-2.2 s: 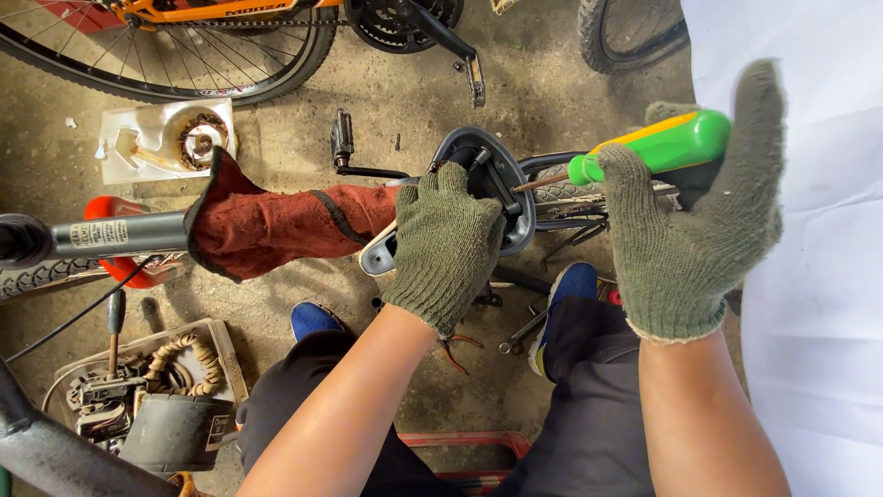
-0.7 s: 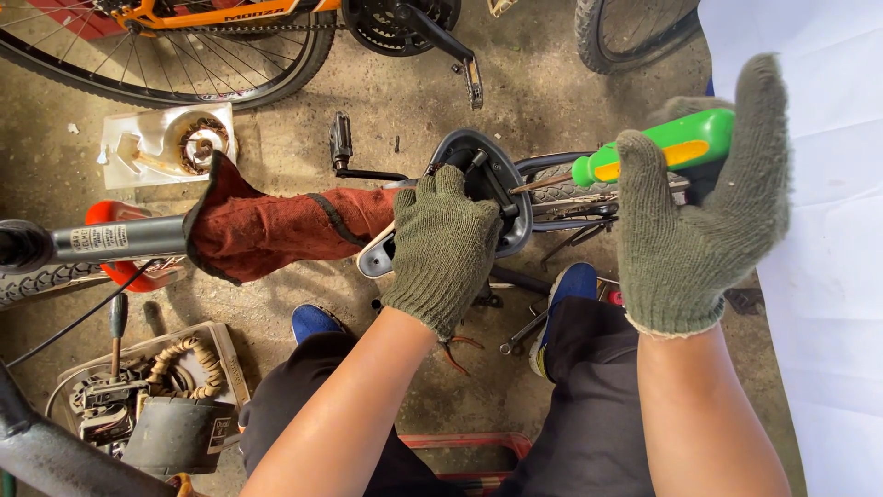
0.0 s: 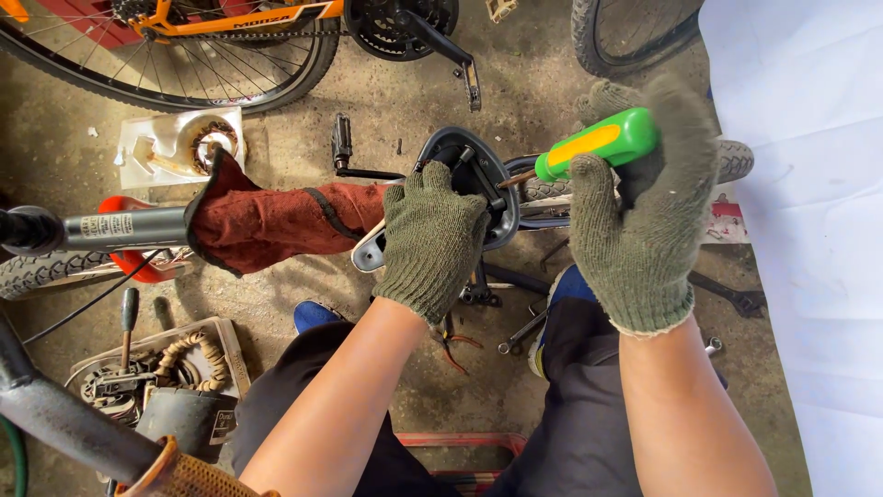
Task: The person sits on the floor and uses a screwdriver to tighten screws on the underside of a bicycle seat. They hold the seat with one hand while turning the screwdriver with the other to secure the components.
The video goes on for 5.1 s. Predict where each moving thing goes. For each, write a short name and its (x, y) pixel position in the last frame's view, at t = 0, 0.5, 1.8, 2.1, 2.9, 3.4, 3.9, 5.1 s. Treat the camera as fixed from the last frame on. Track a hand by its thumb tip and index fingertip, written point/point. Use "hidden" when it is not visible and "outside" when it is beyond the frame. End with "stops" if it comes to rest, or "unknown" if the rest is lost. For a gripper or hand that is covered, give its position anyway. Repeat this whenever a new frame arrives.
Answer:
green and yellow screwdriver: (589, 148) (599, 149) (593, 148) (585, 179) (571, 185) (580, 185) (586, 180) (588, 188)
right hand: (591, 155)/(668, 97) (602, 154)/(680, 100) (571, 147)/(675, 95) (578, 181)/(650, 137) (552, 181)/(655, 137) (575, 179)/(662, 140) (591, 173)/(673, 135) (605, 186)/(674, 141)

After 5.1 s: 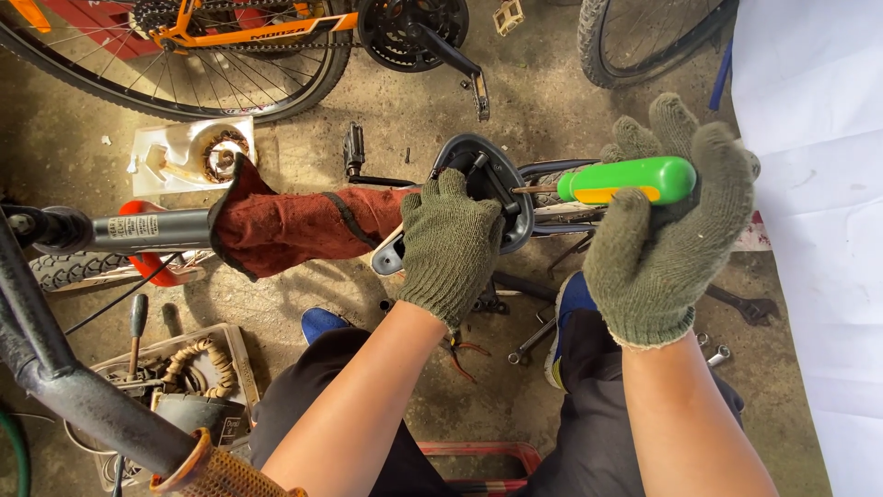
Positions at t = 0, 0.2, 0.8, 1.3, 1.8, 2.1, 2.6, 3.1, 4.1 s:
green and yellow screwdriver: (618, 182) (618, 181) (621, 175) (627, 169) (619, 161) (613, 168) (618, 170) (624, 170) (627, 184)
right hand: (635, 180)/(708, 133) (616, 165)/(688, 124) (603, 159)/(705, 116) (627, 154)/(713, 111) (608, 159)/(700, 117) (604, 181)/(674, 134) (605, 161)/(686, 115) (617, 161)/(696, 112) (618, 166)/(702, 132)

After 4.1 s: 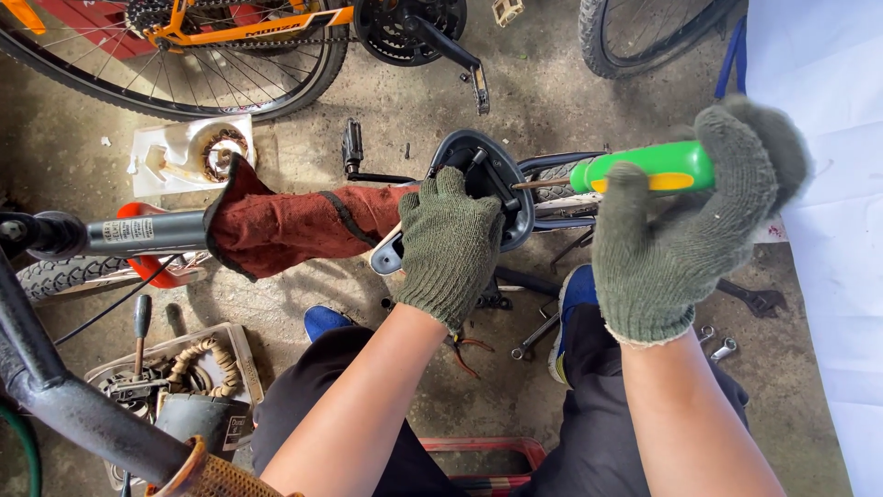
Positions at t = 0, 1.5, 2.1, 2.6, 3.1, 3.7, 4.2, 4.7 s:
green and yellow screwdriver: (632, 171) (651, 152) (618, 160) (630, 165) (638, 146) (640, 155) stops
left hand: (494, 214)/(487, 204) (495, 213)/(488, 172) (493, 210)/(483, 155) (492, 212)/(481, 154) (494, 215)/(486, 155) (494, 211)/(487, 157) (492, 213)/(488, 158) (494, 212)/(495, 178)
right hand: (622, 153)/(712, 114) (662, 161)/(755, 100) (620, 169)/(689, 115) (624, 166)/(712, 111) (652, 159)/(750, 99) (654, 159)/(741, 101) (655, 154)/(742, 97) (628, 154)/(731, 103)

